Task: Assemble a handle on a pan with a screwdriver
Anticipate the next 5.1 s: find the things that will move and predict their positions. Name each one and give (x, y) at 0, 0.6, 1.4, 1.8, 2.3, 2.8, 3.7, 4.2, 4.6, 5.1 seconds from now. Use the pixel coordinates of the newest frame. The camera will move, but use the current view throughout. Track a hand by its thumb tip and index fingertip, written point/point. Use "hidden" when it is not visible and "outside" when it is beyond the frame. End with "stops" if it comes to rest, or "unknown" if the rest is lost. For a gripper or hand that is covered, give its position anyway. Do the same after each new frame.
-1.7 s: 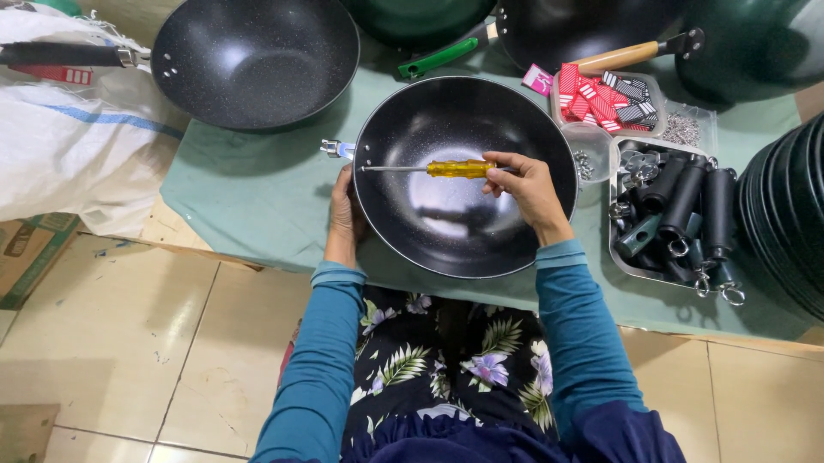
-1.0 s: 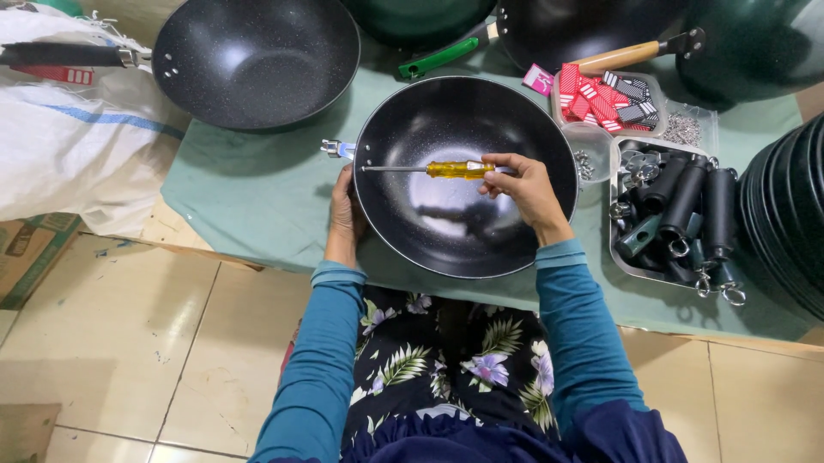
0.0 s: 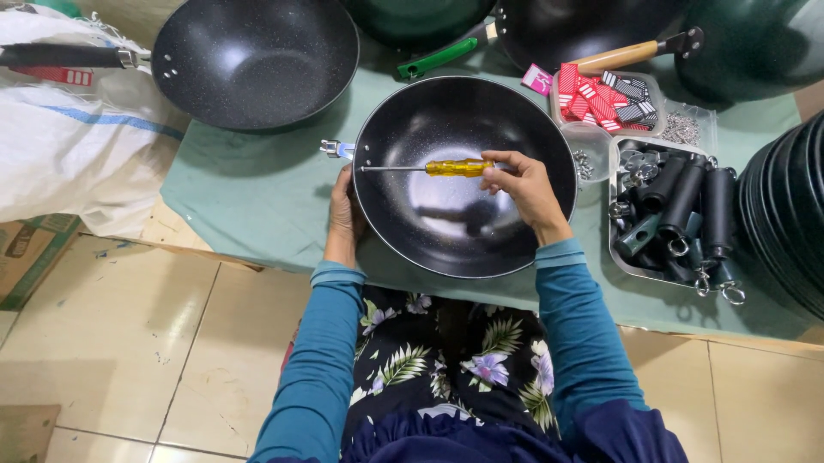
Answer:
right hand: (482, 172)/(484, 156) (481, 171)/(481, 158) (484, 163)/(480, 159) (483, 172)/(483, 152) (483, 172)/(482, 154) (482, 171)/(481, 151) (485, 165)/(481, 151) (488, 155)/(484, 155) stops

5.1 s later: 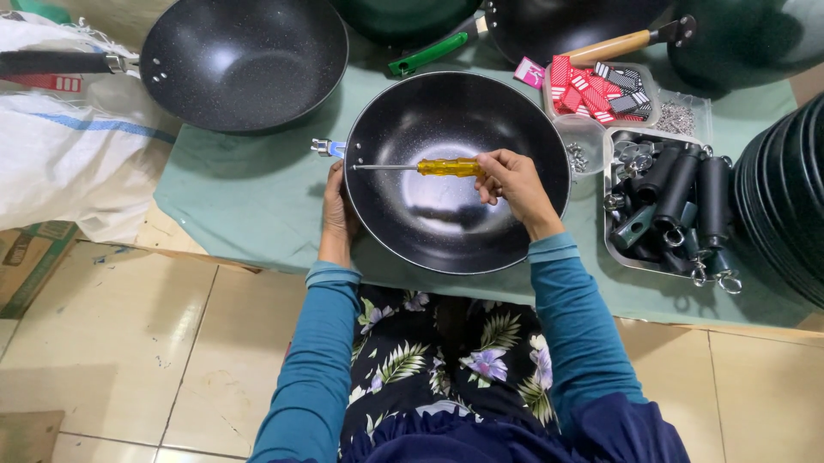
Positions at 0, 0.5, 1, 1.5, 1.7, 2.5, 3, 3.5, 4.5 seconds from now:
right hand: (478, 156)/(475, 162) (477, 166)/(473, 152) (474, 171)/(471, 156) (474, 175)/(475, 160) (476, 166)/(474, 161) (472, 176)/(474, 162) (473, 174)/(474, 157) (474, 166)/(474, 160) (476, 162)/(473, 156)

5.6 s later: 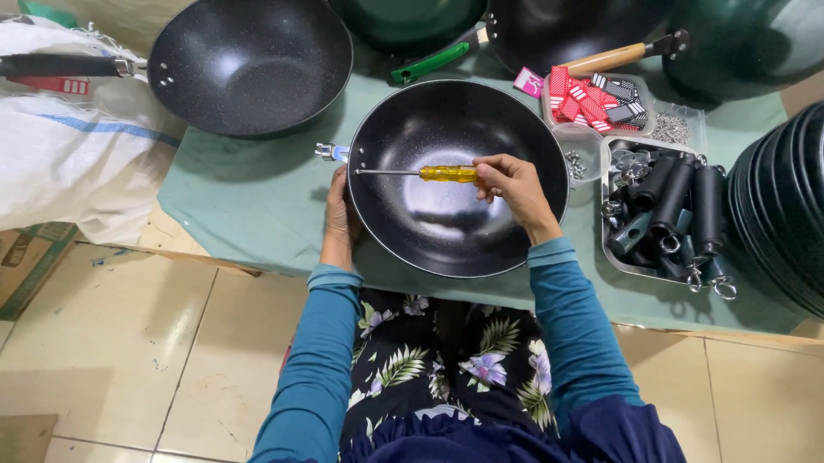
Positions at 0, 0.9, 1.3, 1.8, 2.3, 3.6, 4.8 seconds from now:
yellow-handled screwdriver: (422, 174) (424, 173) (423, 171) (423, 172) (422, 172) (637, 256) (611, 234)
black pan with metal handle bracket: (458, 179) (459, 178) (458, 179) (458, 178) (458, 175) (489, 179) (483, 192)
left hand: (348, 170)/(353, 168) (349, 170)/(355, 167) (349, 170)/(354, 168) (349, 168)/(354, 166) (350, 165)/(355, 165) (630, 282)/(645, 265) (512, 291)/(536, 268)
right hand: (477, 169)/(474, 162) (476, 167)/(472, 159) (475, 176)/(475, 158) (471, 177)/(472, 163) (473, 164)/(472, 166) (670, 312)/(679, 308) (600, 274)/(604, 271)

